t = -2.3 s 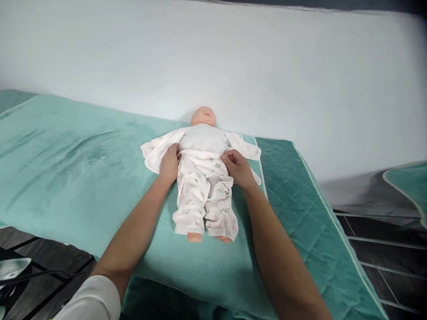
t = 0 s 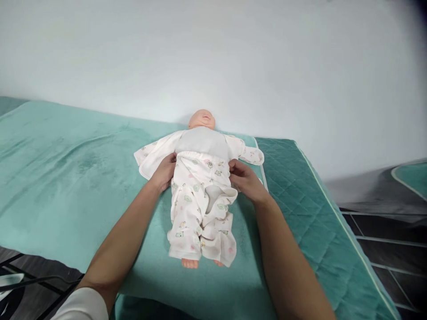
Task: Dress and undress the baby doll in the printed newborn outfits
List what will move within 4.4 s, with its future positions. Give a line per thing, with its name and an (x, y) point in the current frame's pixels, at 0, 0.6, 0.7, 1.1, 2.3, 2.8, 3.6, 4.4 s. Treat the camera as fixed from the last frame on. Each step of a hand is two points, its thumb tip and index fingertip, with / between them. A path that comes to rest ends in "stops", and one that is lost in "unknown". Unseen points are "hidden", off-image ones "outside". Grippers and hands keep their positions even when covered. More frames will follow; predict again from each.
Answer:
white printed baby pants: (202, 201) (206, 201) (207, 201) (206, 201) (201, 196) (203, 198) (205, 193) (203, 192)
left hand: (189, 161)/(188, 156) (190, 162)/(191, 152) (190, 161)/(191, 152) (189, 161)/(189, 154) (188, 138)/(185, 140) (190, 140)/(184, 144) (189, 133)/(184, 135) (180, 150)/(179, 151)

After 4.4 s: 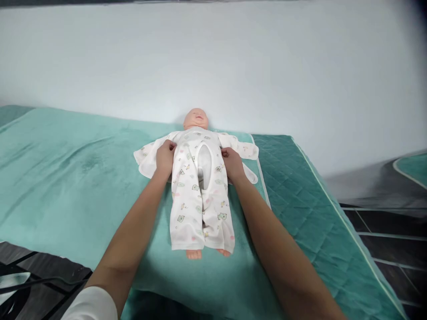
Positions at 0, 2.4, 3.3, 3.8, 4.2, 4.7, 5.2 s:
right hand: (216, 154)/(217, 155) (218, 153)/(216, 156) (216, 148)/(211, 141) (218, 144)/(214, 142) (206, 137)/(211, 142) (212, 134)/(215, 141) (214, 141)/(213, 138)

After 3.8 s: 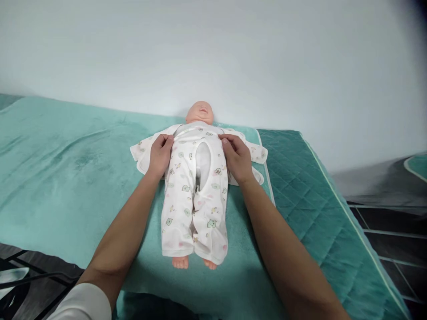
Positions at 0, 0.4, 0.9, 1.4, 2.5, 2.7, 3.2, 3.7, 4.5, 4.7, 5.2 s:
white printed baby pants: (196, 191) (197, 189) (197, 190) (198, 187) (188, 198) (189, 197) (196, 204) stops
white printed baby shirt: (199, 151) (199, 151) (199, 151) (199, 151) (199, 151) (199, 151) (199, 151) (198, 151) (198, 156) (198, 158) (198, 161)
left hand: (172, 136)/(172, 144) (181, 129)/(182, 129) (183, 131)/(180, 133) (176, 137)/(182, 133) (164, 165)/(173, 164) (163, 167)/(173, 166) (174, 171)/(180, 170) (185, 180)/(190, 172) (173, 186)/(174, 189) (166, 193)/(170, 197) (157, 176)/(162, 175)
right hand: (223, 139)/(218, 137) (210, 131)/(215, 136) (216, 128)/(219, 135) (218, 135)/(217, 132) (212, 261)/(203, 247) (212, 253)/(205, 245) (234, 213)/(228, 210) (209, 184)/(204, 171) unknown

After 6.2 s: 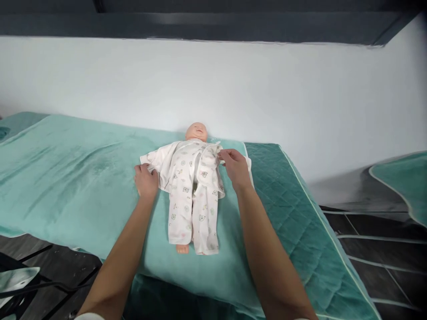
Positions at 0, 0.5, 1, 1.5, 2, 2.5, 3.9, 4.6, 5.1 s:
left hand: (153, 171)/(149, 165) (158, 162)/(156, 158) (196, 149)/(201, 145) (194, 140)/(197, 141) (194, 138)/(194, 140) (194, 138)/(195, 140) (192, 145)/(198, 142) stops
right hand: (219, 149)/(218, 155) (200, 148)/(199, 144) (206, 147)/(204, 144) (202, 144)/(205, 148) (203, 140)/(202, 145) (201, 140)/(198, 139) unknown

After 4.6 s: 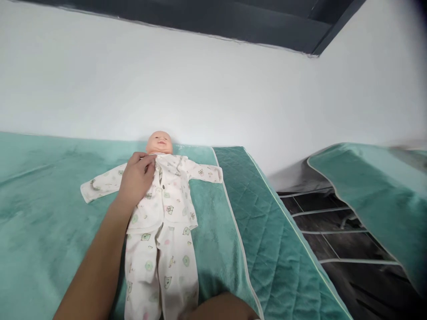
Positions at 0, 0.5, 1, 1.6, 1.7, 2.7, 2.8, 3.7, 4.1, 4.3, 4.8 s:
left hand: (152, 163)/(158, 157) (150, 164)/(157, 157) (150, 164)/(156, 158) (155, 174)/(157, 173) (156, 173)/(156, 174) (158, 173)/(158, 175) (159, 173)/(158, 176) (160, 174)/(158, 177) (156, 174)/(156, 178) (155, 174)/(156, 177) (153, 178)/(153, 175)

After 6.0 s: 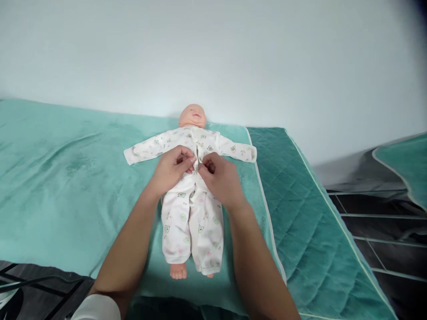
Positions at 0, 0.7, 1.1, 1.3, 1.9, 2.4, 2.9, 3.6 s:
left hand: (197, 158)/(193, 160) (199, 161)/(195, 164) (199, 160)/(195, 163) (201, 163)/(195, 163) (195, 164)/(196, 159) (196, 168)/(194, 164) (187, 189)/(185, 183) (188, 178)/(190, 183)
right hand: (201, 165)/(205, 169) (199, 168)/(204, 170) (199, 168)/(200, 175) (197, 167)/(201, 175) (197, 163)/(201, 170) (197, 163)/(201, 169) (206, 159)/(208, 167) (207, 156)/(209, 165)

